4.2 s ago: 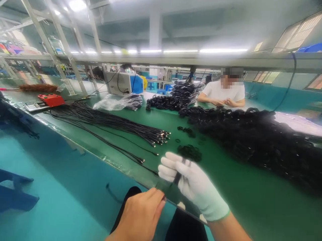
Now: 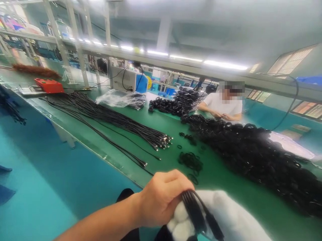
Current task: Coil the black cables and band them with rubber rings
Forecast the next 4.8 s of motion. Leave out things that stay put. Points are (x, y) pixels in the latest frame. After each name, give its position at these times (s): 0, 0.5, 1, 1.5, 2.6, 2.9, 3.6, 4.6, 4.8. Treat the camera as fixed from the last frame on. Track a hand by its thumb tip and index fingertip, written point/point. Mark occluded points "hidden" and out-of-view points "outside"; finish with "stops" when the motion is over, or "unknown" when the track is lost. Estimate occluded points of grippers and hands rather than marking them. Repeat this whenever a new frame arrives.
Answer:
black cable: (194, 211) (189, 186) (193, 178) (188, 176) (188, 179) (192, 175) (213, 164) (211, 171) (208, 167)
black rubber ring: hidden hidden hidden hidden hidden hidden (185, 158) (198, 175) (192, 176)
left hand: (184, 195)/(196, 198) (181, 179)/(192, 181) (183, 167)/(185, 167) (180, 166)/(180, 168) (178, 167)/(187, 168) (179, 164)/(188, 160) (182, 161)/(183, 163) (192, 164)/(190, 170) (183, 177)/(183, 178)
right hand: (217, 194)/(184, 221) (185, 203)/(173, 181) (195, 177)/(183, 176) (186, 174)/(179, 176) (185, 176)/(178, 174) (188, 173)/(180, 170) (209, 157)/(203, 155) (216, 183)/(203, 173) (204, 178)/(195, 166)

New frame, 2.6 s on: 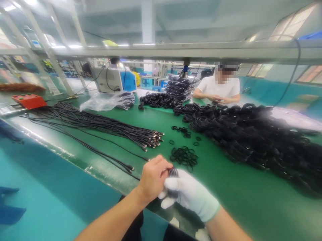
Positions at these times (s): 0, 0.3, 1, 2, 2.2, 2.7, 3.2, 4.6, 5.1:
black cable: (173, 182) (177, 178) (203, 159) (195, 172) (192, 167) (181, 167) (177, 168) (173, 169) (173, 171)
black rubber ring: hidden hidden (176, 155) (179, 180) (176, 179) (177, 173) (171, 169) hidden hidden
left hand: (163, 169)/(173, 169) (164, 166)/(174, 159) (172, 160)/(174, 161) (171, 167)/(171, 174) (167, 181)/(167, 183) (175, 186)/(181, 159) (165, 173)/(169, 180) (166, 159)/(172, 157) (166, 162)/(175, 153)
right hand: (166, 181)/(161, 179) (171, 177)/(164, 174) (198, 151)/(192, 149) (199, 188)/(186, 176) (186, 182)/(179, 168) (172, 180)/(169, 158) (170, 178)/(168, 163) (179, 157)/(165, 164) (174, 168)/(166, 164)

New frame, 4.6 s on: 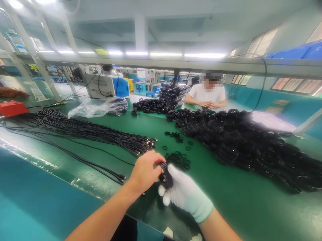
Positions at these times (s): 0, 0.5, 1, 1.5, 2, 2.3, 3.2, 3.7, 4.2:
black cable: (166, 176) (165, 178) (165, 176) (160, 180) (159, 183) (162, 180) (245, 150) hidden hidden
black cable: (97, 149) (97, 149) (97, 149) (97, 149) (97, 149) (97, 149) hidden hidden (138, 175)
left hand: (158, 166)/(165, 164) (159, 170)/(167, 159) (155, 166)/(161, 159) (162, 177)/(158, 182) (152, 173)/(161, 171) (154, 172)/(162, 161) (146, 154)/(146, 152) (140, 161)/(142, 161) (136, 167)/(140, 167)
right hand: (172, 163)/(158, 172) (166, 175)/(159, 171) (165, 177)/(158, 171) (160, 182)/(155, 173) (158, 191)/(152, 174) (169, 175)/(153, 180) (242, 155)/(248, 148) unknown

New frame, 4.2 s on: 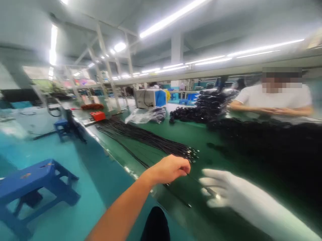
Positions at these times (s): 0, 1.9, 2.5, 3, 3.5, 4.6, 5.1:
black cable: (194, 179) (238, 188) (234, 205) (226, 199) (226, 197) (222, 197) (224, 186)
left hand: (183, 172)/(186, 173) (203, 193)/(205, 200) (205, 179)/(208, 186) (210, 200)/(207, 203) (194, 179)/(195, 188) (198, 179)/(199, 186) (203, 195)/(204, 203)
right hand: (205, 178)/(196, 178) (236, 170)/(223, 166) (238, 193)/(209, 179) (217, 186)/(205, 180) (228, 185)/(217, 180) (221, 182)/(209, 173) (224, 173)/(214, 164)

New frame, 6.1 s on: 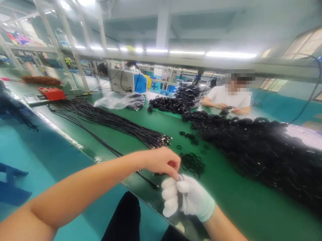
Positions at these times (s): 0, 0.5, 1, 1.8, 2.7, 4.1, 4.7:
black cable: (181, 195) (178, 189) (177, 186) (182, 196) (177, 182) (175, 176) (177, 186)
left hand: (179, 179)/(174, 176) (171, 169)/(173, 172) (170, 180)/(173, 177) (178, 190)/(186, 190) (170, 171)/(176, 171) (173, 190)/(173, 189) (167, 175)/(175, 176)
right hand: (178, 185)/(170, 185) (176, 180)/(165, 182) (175, 201)/(166, 210) (179, 212)/(170, 229) (173, 185)/(164, 175) (171, 174)/(168, 176) (170, 193)/(166, 185)

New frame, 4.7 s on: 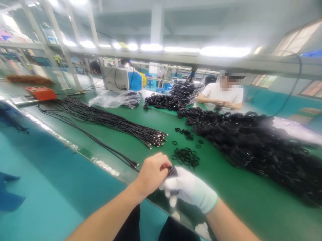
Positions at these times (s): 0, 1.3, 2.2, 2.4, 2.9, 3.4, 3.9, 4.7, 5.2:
black cable: (172, 177) (181, 170) (197, 161) (197, 160) (191, 164) (184, 169) (175, 172) (188, 167) (179, 170)
black rubber ring: hidden hidden hidden (178, 153) (177, 167) (170, 187) (178, 183) hidden hidden
left hand: (163, 168)/(170, 169) (172, 162)/(177, 160) (173, 156)/(174, 155) (176, 154)/(175, 157) (177, 163)/(175, 169) (167, 190)/(170, 189) (178, 192)/(178, 172) (176, 157)/(179, 151) (176, 162)/(185, 156)
right hand: (165, 184)/(161, 178) (175, 171)/(171, 167) (195, 153)/(188, 151) (192, 153)/(188, 150) (191, 166)/(182, 162) (177, 178)/(174, 166) (169, 182)/(170, 157) (185, 177)/(175, 157) (182, 154)/(168, 165)

